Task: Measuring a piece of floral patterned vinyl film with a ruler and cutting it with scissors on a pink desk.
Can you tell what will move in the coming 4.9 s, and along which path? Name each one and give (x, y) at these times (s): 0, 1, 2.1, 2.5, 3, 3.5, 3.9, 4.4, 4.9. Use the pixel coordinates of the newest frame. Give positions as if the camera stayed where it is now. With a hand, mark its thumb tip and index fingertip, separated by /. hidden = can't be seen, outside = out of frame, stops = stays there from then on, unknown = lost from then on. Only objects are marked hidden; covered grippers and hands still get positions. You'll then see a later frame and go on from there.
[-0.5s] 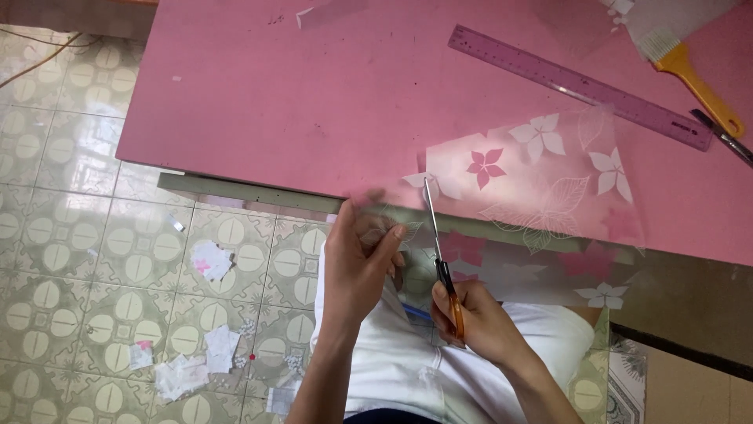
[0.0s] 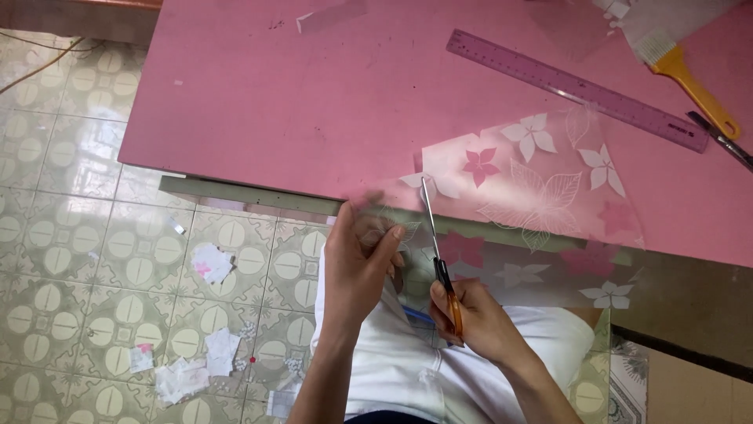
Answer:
orange-handled scissors: (441, 271) (436, 263) (434, 258) (434, 253) (434, 243) (447, 219) (457, 171) (441, 82) (484, 88)
large floral vinyl film sheet: (529, 212) (529, 210) (527, 205) (528, 201) (531, 197) (547, 190) (542, 192) (538, 143) (540, 114)
small floral vinyl film piece: (386, 218) (384, 213) (382, 210) (381, 206) (380, 200) (368, 188) (326, 186) (299, 204) (271, 228)
left hand: (402, 228)/(386, 199) (396, 227)/(382, 197) (396, 225)/(381, 197) (394, 221)/(380, 193) (394, 215)/(378, 188) (367, 199)/(357, 203) (324, 198)/(325, 190) (313, 213)/(290, 212) (216, 235)/(254, 206)
right hand: (427, 283)/(454, 320) (422, 279)/(447, 323) (419, 274)/(448, 317) (421, 267)/(447, 314) (420, 258)/(444, 297) (441, 216)/(452, 276) (465, 164)/(476, 208) (453, 76)/(476, 121) (495, 122)/(517, 140)

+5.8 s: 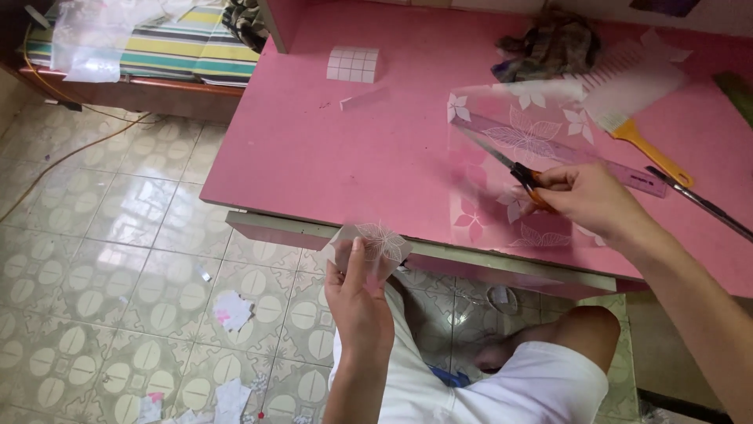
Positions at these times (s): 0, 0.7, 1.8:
orange-handled scissors: (518, 171) (533, 174) (535, 181)
small floral vinyl film piece: (369, 252) (455, 288) hidden
left hand: (357, 244)/(351, 245) (450, 295)/(461, 307) (435, 349)/(436, 326)
right hand: (522, 194)/(515, 197) (566, 177)/(577, 195) (565, 320)/(546, 342)

